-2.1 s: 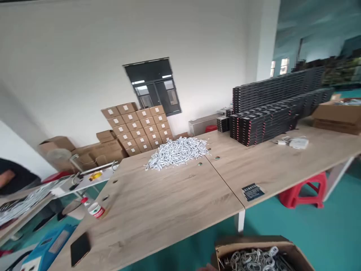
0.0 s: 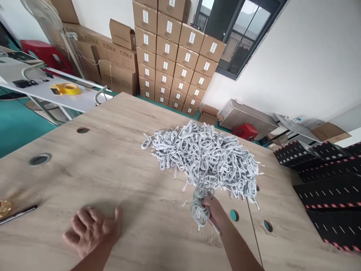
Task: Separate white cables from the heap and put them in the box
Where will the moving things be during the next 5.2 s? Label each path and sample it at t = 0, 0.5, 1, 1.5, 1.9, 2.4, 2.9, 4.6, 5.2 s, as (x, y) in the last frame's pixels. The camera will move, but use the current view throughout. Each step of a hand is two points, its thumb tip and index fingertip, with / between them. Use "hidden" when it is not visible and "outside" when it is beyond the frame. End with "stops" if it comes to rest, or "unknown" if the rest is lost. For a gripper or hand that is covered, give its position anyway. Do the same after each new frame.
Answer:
bunch of coiled white cables: (200, 207) (220, 243) outside outside outside outside outside hidden hidden
coiled white cable: hidden (177, 201) (177, 201) (177, 201) (173, 219) hidden hidden hidden hidden
left hand: (116, 205)/(90, 203) (119, 204)/(91, 205) (120, 205)/(93, 205) (119, 205)/(91, 205) (118, 206)/(90, 207) (115, 208)/(90, 208) (116, 209)/(89, 210) (109, 206)/(76, 204) (107, 206)/(78, 205)
right hand: (201, 201)/(203, 199) (219, 219)/(221, 221) (190, 264)/(191, 242) unknown

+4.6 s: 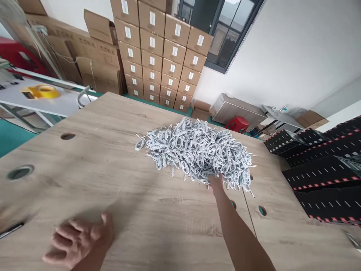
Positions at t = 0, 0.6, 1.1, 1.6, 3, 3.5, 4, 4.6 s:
coiled white cable: hidden hidden hidden hidden hidden hidden (206, 188) (216, 196)

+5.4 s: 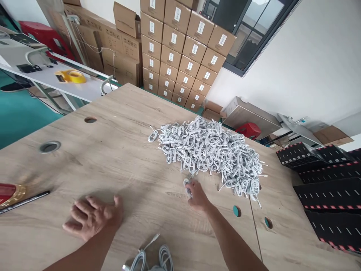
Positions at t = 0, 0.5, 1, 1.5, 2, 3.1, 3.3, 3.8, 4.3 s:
coiled white cable: (188, 187) (151, 239) (151, 239) (151, 239) (151, 239) (151, 239) (151, 239) hidden hidden
coiled white cable: hidden hidden hidden (182, 160) (204, 185) hidden hidden hidden hidden
right hand: (191, 206)/(182, 191) (186, 163)/(192, 158) (184, 222)/(179, 213) (178, 165)/(181, 161) (205, 177)/(201, 176) unknown

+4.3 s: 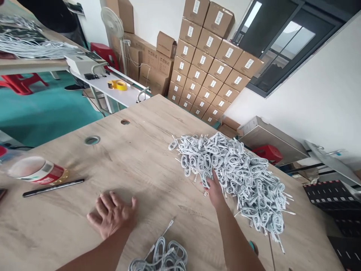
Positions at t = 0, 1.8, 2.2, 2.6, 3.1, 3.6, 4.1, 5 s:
coiled white cable: hidden hidden hidden hidden (209, 185) (198, 236) hidden hidden
right hand: (206, 176)/(210, 168) (185, 173)/(189, 163) (194, 171)/(191, 171) (194, 170)/(190, 168) (209, 184)/(210, 183) (199, 227)/(197, 213) (184, 213)/(180, 212) (198, 195)/(198, 188)

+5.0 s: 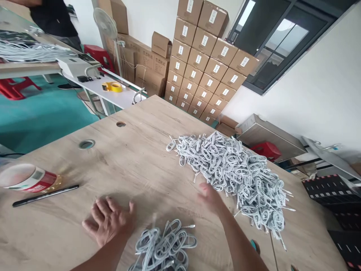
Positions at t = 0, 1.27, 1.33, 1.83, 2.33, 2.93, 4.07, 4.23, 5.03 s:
coiled white cable: hidden (210, 181) (209, 182) (190, 251) (191, 252) hidden hidden hidden hidden
right hand: (197, 196)/(197, 189) (209, 186)/(210, 184) (209, 189)/(210, 188) (207, 233)/(203, 217) (202, 170)/(203, 165) (215, 194)/(210, 198) (200, 170)/(199, 158) (201, 173)/(199, 161) (225, 192)/(222, 194)

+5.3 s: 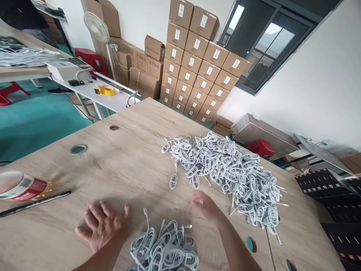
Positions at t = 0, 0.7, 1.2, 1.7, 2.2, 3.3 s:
coiled white cable: (195, 181) (194, 219) hidden hidden hidden hidden
coiled white cable: hidden hidden (192, 169) (208, 193) hidden hidden
right hand: (190, 202)/(190, 194) (196, 214)/(190, 200) (191, 168)/(194, 168) (209, 183)/(211, 188) (187, 185)/(190, 181) (195, 203)/(197, 204)

